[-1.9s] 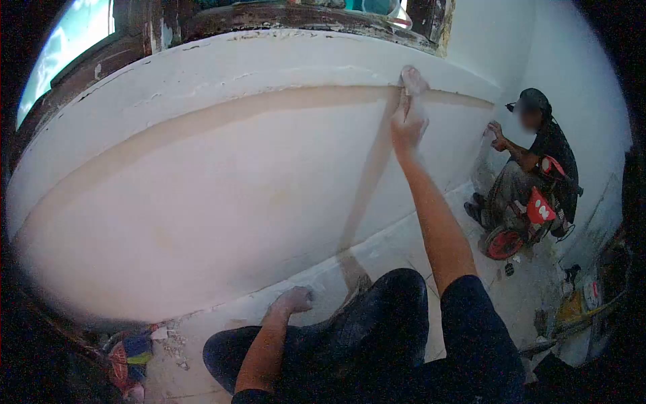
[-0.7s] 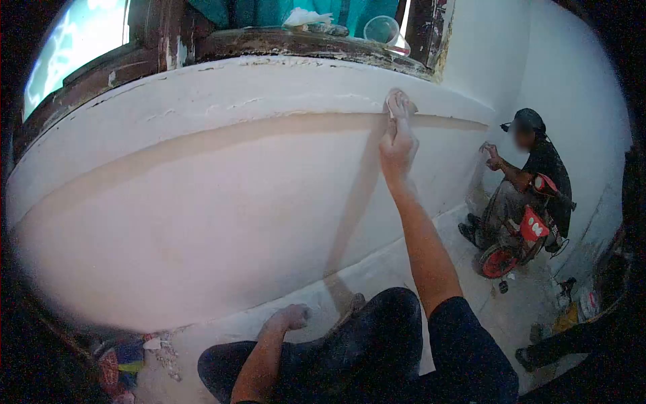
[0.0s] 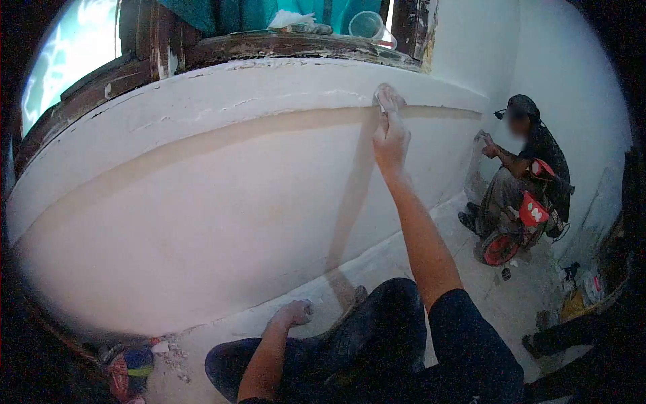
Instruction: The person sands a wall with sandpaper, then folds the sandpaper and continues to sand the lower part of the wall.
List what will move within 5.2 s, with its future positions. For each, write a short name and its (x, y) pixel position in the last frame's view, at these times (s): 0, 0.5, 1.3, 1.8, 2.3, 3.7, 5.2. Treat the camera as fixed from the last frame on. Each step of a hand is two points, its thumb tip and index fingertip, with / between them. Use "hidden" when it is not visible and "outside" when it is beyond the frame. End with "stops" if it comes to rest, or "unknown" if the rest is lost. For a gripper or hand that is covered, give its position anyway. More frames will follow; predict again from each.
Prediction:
dusty reddish-brown sandpaper: (390, 99) (370, 103) (382, 100) (375, 101) (367, 102) (384, 98) (354, 109)
right hand: (383, 120)/(382, 97) (368, 124)/(363, 96) (377, 123)/(376, 93) (375, 130)/(371, 99) (363, 129)/(360, 96) (378, 119)/(377, 88) (349, 135)/(357, 105)

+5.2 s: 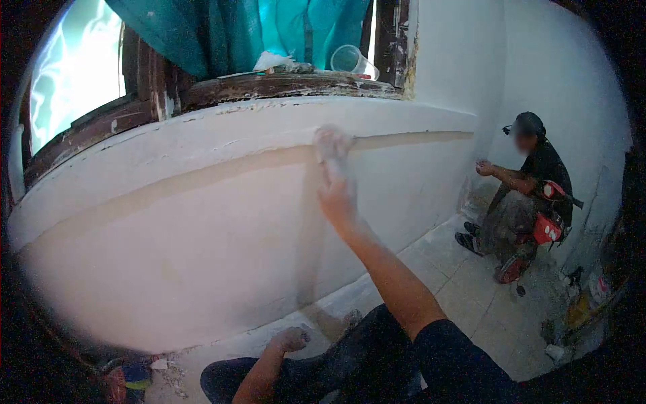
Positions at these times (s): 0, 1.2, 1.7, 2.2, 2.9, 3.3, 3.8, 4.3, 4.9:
dusty reddish-brown sandpaper: (332, 142) (391, 178) (371, 132) (353, 136) (358, 138) (357, 137) (354, 132) (353, 143) (318, 202)
right hand: (330, 167)/(333, 139) (383, 189)/(391, 175) (357, 151)/(365, 125) (344, 154)/(352, 123) (357, 159)/(352, 129) (357, 158)/(350, 128) (347, 155)/(347, 124) (356, 163)/(350, 136) (317, 219)/(313, 199)

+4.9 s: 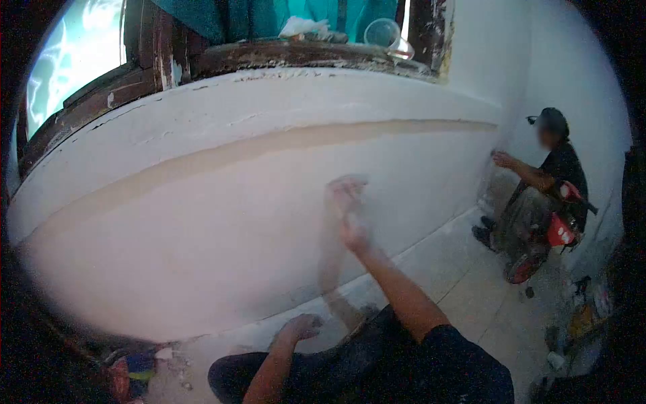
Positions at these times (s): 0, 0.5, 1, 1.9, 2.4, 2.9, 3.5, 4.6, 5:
dusty reddish-brown sandpaper: (346, 189) (362, 211) (366, 203) (373, 199) (388, 200) (378, 192) (364, 201) (391, 221) (376, 232)
right hand: (344, 208)/(341, 185) (347, 224)/(351, 202) (335, 224)/(356, 197) (341, 219)/(365, 192) (352, 217)/(381, 195) (339, 207)/(369, 182) (328, 232)/(351, 207) (354, 233)/(381, 210) (345, 249)/(369, 222)

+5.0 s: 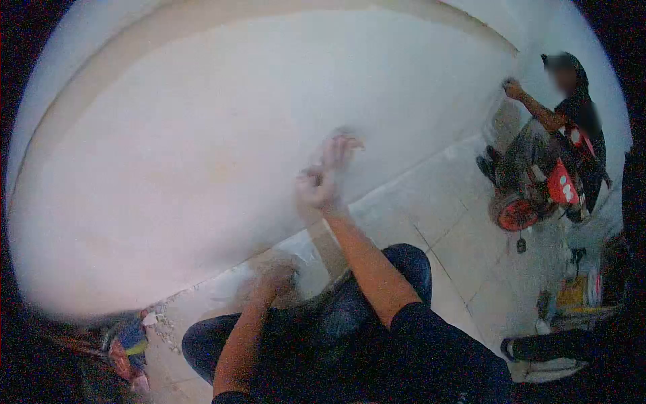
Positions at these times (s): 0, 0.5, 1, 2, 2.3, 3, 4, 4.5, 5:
dusty reddish-brown sandpaper: (342, 144) (360, 136) (352, 124) (319, 90) (260, 129) (261, 132) (259, 132) (277, 108) (292, 136)
left hand: (293, 272)/(296, 264) (292, 280)/(298, 275) (290, 278)/(295, 272) (274, 266)/(276, 260) (267, 256)/(272, 253) (262, 386)/(285, 375) (229, 377)/(244, 358) (270, 276)/(277, 265) (272, 268)/(271, 257)
right hand: (300, 170)/(331, 131) (319, 162)/(352, 134) (304, 148)/(343, 113) (268, 123)/(318, 86) (216, 165)/(245, 123) (219, 158)/(253, 119) (219, 159)/(250, 122) (242, 135)/(271, 99) (267, 159)/(286, 129)

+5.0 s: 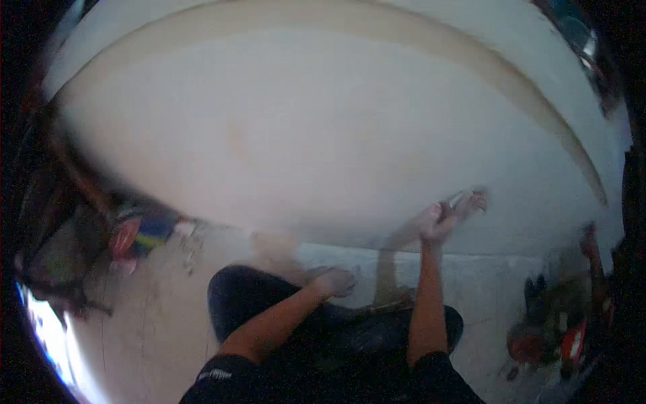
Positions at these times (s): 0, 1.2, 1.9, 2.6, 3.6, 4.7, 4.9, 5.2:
dusty reddish-brown sandpaper: (471, 201) (477, 177) (522, 191) (479, 176) (462, 187) (386, 247) (392, 228) (386, 232)
left hand: (349, 285)/(352, 274) (349, 289)/(345, 286) (348, 284)/(343, 280) (357, 284)/(352, 280) (355, 287)/(350, 281) (386, 237)/(383, 230) (382, 218)/(379, 214) (378, 229)/(381, 213)
right hand: (438, 203)/(468, 191) (435, 191)/(477, 173) (490, 183)/(522, 181) (460, 187)/(493, 164) (435, 199)/(463, 177) (389, 250)/(391, 243) (390, 239)/(386, 238) (391, 242)/(390, 235)

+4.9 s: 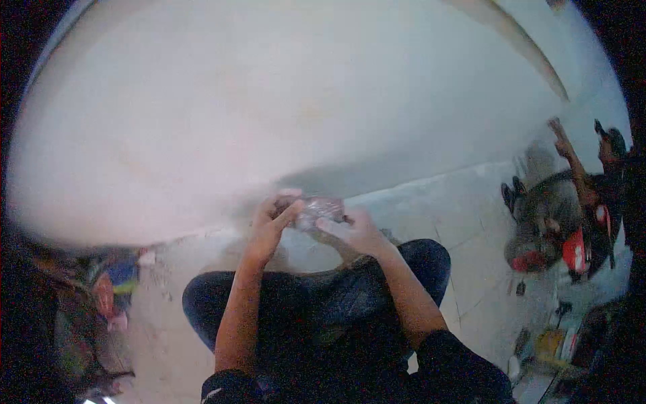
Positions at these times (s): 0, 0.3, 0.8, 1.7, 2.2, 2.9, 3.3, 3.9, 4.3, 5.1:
dusty reddish-brown sandpaper: (317, 211) (309, 222) (319, 229) stops
left hand: (299, 206)/(297, 199) (296, 223)/(293, 203) (300, 226)/(294, 212) (299, 226)/(291, 210) (304, 231)/(300, 215) (296, 225)/(304, 221) stops

